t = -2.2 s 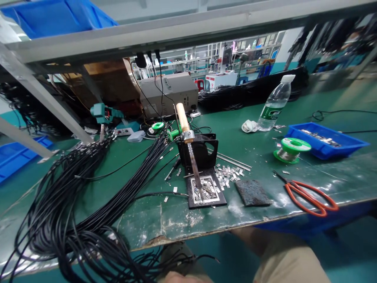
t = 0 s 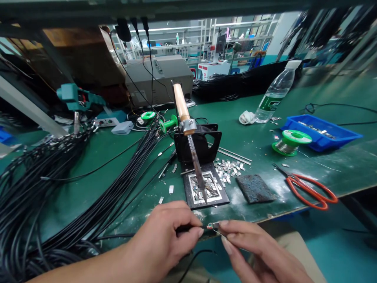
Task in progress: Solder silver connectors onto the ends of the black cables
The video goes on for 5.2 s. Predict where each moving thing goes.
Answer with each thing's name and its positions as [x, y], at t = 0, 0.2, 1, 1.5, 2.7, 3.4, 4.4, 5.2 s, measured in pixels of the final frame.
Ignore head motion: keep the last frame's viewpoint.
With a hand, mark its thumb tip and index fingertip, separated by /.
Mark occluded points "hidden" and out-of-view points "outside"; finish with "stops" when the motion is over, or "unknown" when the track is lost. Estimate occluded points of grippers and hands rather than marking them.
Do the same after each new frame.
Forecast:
black cable: [184, 228] [185, 227] [185, 220] [209, 214] [206, 206] stops
small silver connector: [214, 226] [215, 225] [216, 221] [214, 210] [210, 205] [210, 202] stops
short piece of solder wire: [221, 235] [222, 234] [222, 230] [223, 222] [221, 217] [222, 216] stops
left hand: [201, 229]/[200, 239] [202, 228]/[202, 238] [209, 226]/[207, 232] [217, 220]/[208, 226] [221, 214]/[207, 213] [220, 205]/[204, 213] [217, 205]/[202, 213] [220, 209]/[203, 213]

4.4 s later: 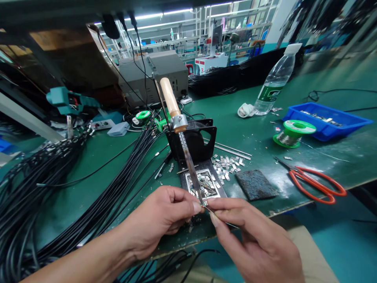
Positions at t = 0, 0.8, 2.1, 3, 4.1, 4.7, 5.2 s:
black cable: [201, 206] [201, 206] [201, 206] [201, 206] [202, 212] stops
small silver connector: [205, 202] [205, 203] [205, 203] [204, 202] [206, 208] stops
left hand: [211, 206]/[197, 214] [214, 211]/[198, 214] [215, 206]/[197, 215] [212, 208]/[197, 214] [217, 218]/[203, 221] [216, 224]/[201, 222] [216, 219]/[200, 222]
right hand: [218, 217]/[217, 223] [218, 216]/[215, 222] [217, 217]/[216, 224] [218, 216]/[215, 222] [220, 224]/[219, 231] [220, 227]/[220, 232] [221, 220]/[222, 226]

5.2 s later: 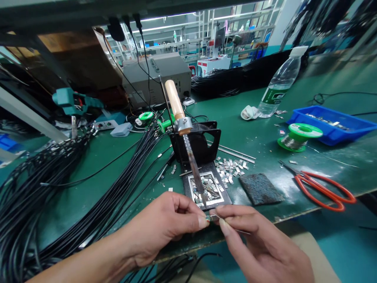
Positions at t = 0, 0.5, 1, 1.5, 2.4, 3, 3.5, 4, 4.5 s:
black cable: [206, 219] [209, 230] [210, 232] [207, 221] [207, 219] [205, 212] stops
small silver connector: [213, 214] [215, 228] [215, 230] [212, 217] [213, 216] [210, 209] stops
short piece of solder wire: [229, 225] [230, 231] [232, 233] [228, 232] [229, 235] [224, 226] [223, 223] stops
left hand: [221, 225]/[204, 227] [222, 244]/[207, 238] [226, 244]/[208, 243] [219, 228]/[202, 232] [223, 225]/[205, 230] [217, 224]/[202, 223] [215, 219]/[199, 220] [217, 219]/[199, 219] [218, 218]/[198, 219]
right hand: [225, 225]/[227, 232] [223, 230]/[222, 238] [223, 229]/[224, 241] [225, 232]/[227, 238] [224, 234]/[227, 240] [220, 228]/[221, 232] [220, 224]/[221, 230] [219, 221]/[219, 227] [219, 223]/[219, 230]

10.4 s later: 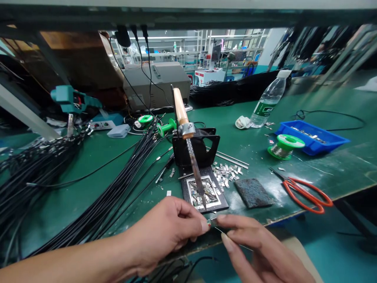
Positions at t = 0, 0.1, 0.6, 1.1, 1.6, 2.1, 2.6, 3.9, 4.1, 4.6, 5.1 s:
black cable: [208, 222] [208, 222] [207, 218] [205, 215] [205, 212] stops
small silver connector: [213, 219] [213, 219] [211, 215] [209, 213] [209, 210] stops
short piece of solder wire: [229, 237] [229, 237] [224, 232] [222, 229] [222, 226] [223, 226] [221, 224] stops
left hand: [223, 231]/[204, 234] [223, 230]/[204, 233] [220, 222]/[201, 228] [218, 220]/[200, 225] [219, 219]/[200, 221] [219, 218]/[200, 221] [216, 218]/[199, 219] [219, 217]/[199, 220] [219, 216]/[198, 220] [217, 221]/[197, 220] [216, 221]/[197, 220]
right hand: [229, 239]/[231, 244] [228, 238]/[230, 243] [223, 233]/[226, 239] [219, 227]/[222, 234] [219, 226]/[222, 233] [221, 225]/[222, 233] [219, 223]/[219, 229] [221, 225]/[222, 234] [219, 223]/[221, 232] [217, 221]/[218, 227] [218, 222]/[218, 228]

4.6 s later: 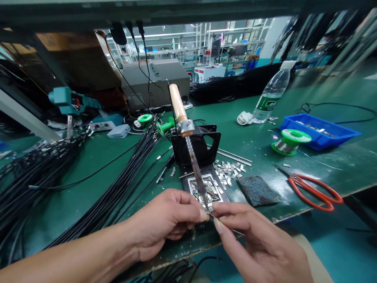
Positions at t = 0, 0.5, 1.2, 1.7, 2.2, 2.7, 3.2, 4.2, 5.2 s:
small silver connector: [210, 208] [210, 209] [211, 209] [210, 209] [211, 207] [211, 206] [211, 207] [211, 207] [212, 216]
short piece of solder wire: [224, 223] [224, 224] [226, 224] [225, 224] [225, 222] [226, 222] [226, 223] [226, 223] [229, 231]
left hand: [218, 222]/[198, 221] [218, 222]/[198, 220] [218, 224]/[200, 221] [218, 222]/[200, 220] [217, 220]/[199, 219] [218, 219]/[198, 220] [220, 214]/[198, 219] [218, 221]/[199, 219] [224, 232]/[203, 229]
right hand: [219, 222]/[220, 228] [220, 222]/[220, 229] [223, 223]/[223, 233] [221, 223]/[221, 234] [220, 221]/[220, 229] [221, 221]/[220, 229] [220, 221]/[220, 228] [221, 221]/[220, 229] [223, 229]/[224, 237]

